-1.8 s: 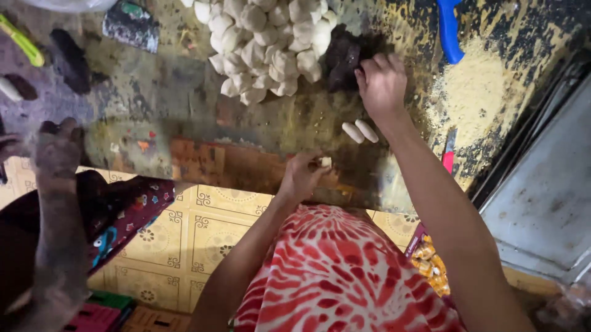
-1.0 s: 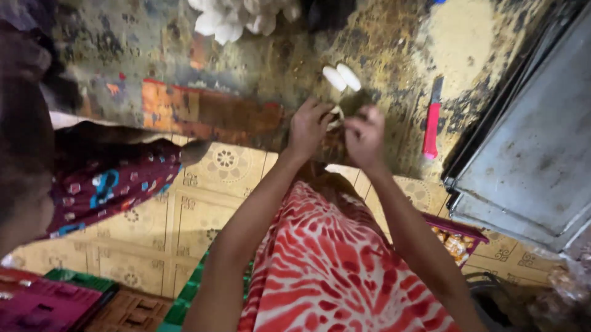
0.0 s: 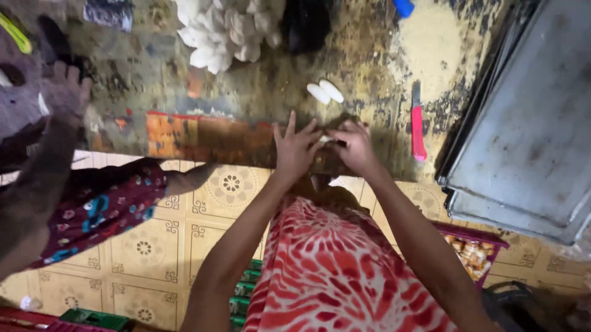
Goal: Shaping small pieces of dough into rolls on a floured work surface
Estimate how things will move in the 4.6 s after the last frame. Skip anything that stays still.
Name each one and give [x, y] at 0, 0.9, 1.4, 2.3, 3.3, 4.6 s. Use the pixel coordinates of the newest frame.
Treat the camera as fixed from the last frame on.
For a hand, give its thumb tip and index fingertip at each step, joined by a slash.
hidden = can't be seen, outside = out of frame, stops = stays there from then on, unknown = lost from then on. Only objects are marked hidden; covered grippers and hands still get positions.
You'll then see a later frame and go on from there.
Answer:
small white dough roll: [326, 138] [322, 115] [320, 100] stops
small white dough roll: hidden hidden hidden [298, 129] [328, 116] [323, 141]
left hand: [322, 137]/[321, 125] [321, 138]/[320, 127] [281, 56]/[282, 43] [301, 124]/[296, 122] [329, 127]/[327, 116] [319, 141]/[317, 128]
right hand: [331, 139]/[330, 129] [328, 141]/[324, 130] [322, 101]/[325, 92] [315, 58]/[322, 60] [327, 144]/[320, 121] [332, 145]/[325, 137]

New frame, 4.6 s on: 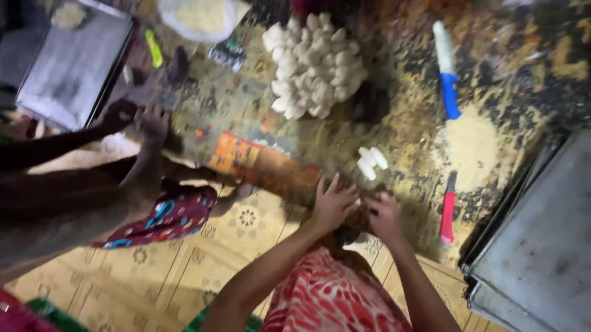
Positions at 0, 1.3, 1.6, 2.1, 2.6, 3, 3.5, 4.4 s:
small white dough roll: [357, 201] [385, 172] stops
small white dough roll: hidden hidden hidden [334, 171] [359, 191] [358, 196] [355, 198] [354, 208]
left hand: [357, 198]/[358, 186] [330, 120]/[333, 111] [333, 92]/[330, 80] [335, 162]/[338, 158] [358, 191]/[361, 188] [355, 192]/[358, 187] [355, 199]/[356, 193] [358, 206]/[357, 197]
right hand: [366, 206]/[362, 197] [394, 171]/[398, 167] [392, 133]/[395, 129] [376, 108]/[379, 106] [372, 199]/[373, 190] [369, 203]/[368, 198] [357, 203]/[362, 197] [363, 213]/[362, 202]

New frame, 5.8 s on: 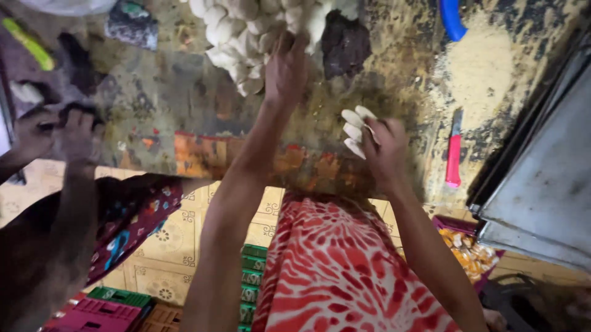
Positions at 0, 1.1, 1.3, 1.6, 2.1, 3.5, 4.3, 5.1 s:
small white dough roll: hidden [345, 169] [347, 173] [346, 173] hidden hidden [353, 184] [361, 151]
left hand: [298, 58]/[305, 45] [343, 171]/[345, 166] [352, 179]/[347, 166] [337, 172]/[338, 170] [336, 192]/[340, 179] [348, 183]/[344, 172] [340, 185]/[338, 167] [362, 161]/[364, 159]
right hand: [364, 129]/[368, 119] [361, 178]/[359, 169] [354, 189]/[352, 174] [356, 181]/[353, 174] [346, 179]/[348, 174] [351, 184]/[351, 175] [370, 194]/[364, 185] [371, 158]/[375, 150]

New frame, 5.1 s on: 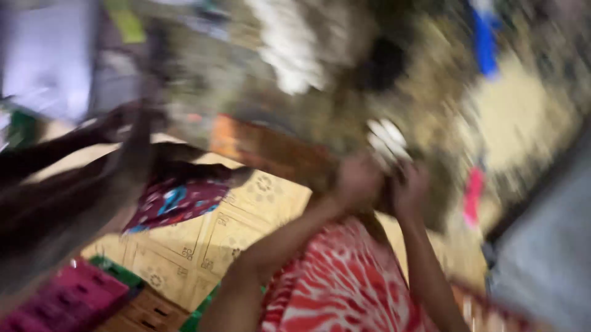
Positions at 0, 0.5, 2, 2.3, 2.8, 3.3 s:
red-handled knife: [475, 189] [480, 176] [435, 184] [432, 178] [405, 183] [405, 178]
small white dough roll: [386, 164] [398, 179] [401, 178] [401, 173] hidden hidden
left hand: [385, 174]/[387, 172] [405, 176]/[407, 141] [405, 164]/[406, 138] [397, 156]/[398, 138] [398, 162]/[404, 135] [403, 160]/[406, 141]
right hand: [394, 174]/[400, 167] [463, 194]/[486, 186] [427, 190]/[428, 181] [426, 184]/[431, 180] [403, 180]/[411, 159] [403, 181]/[406, 159]

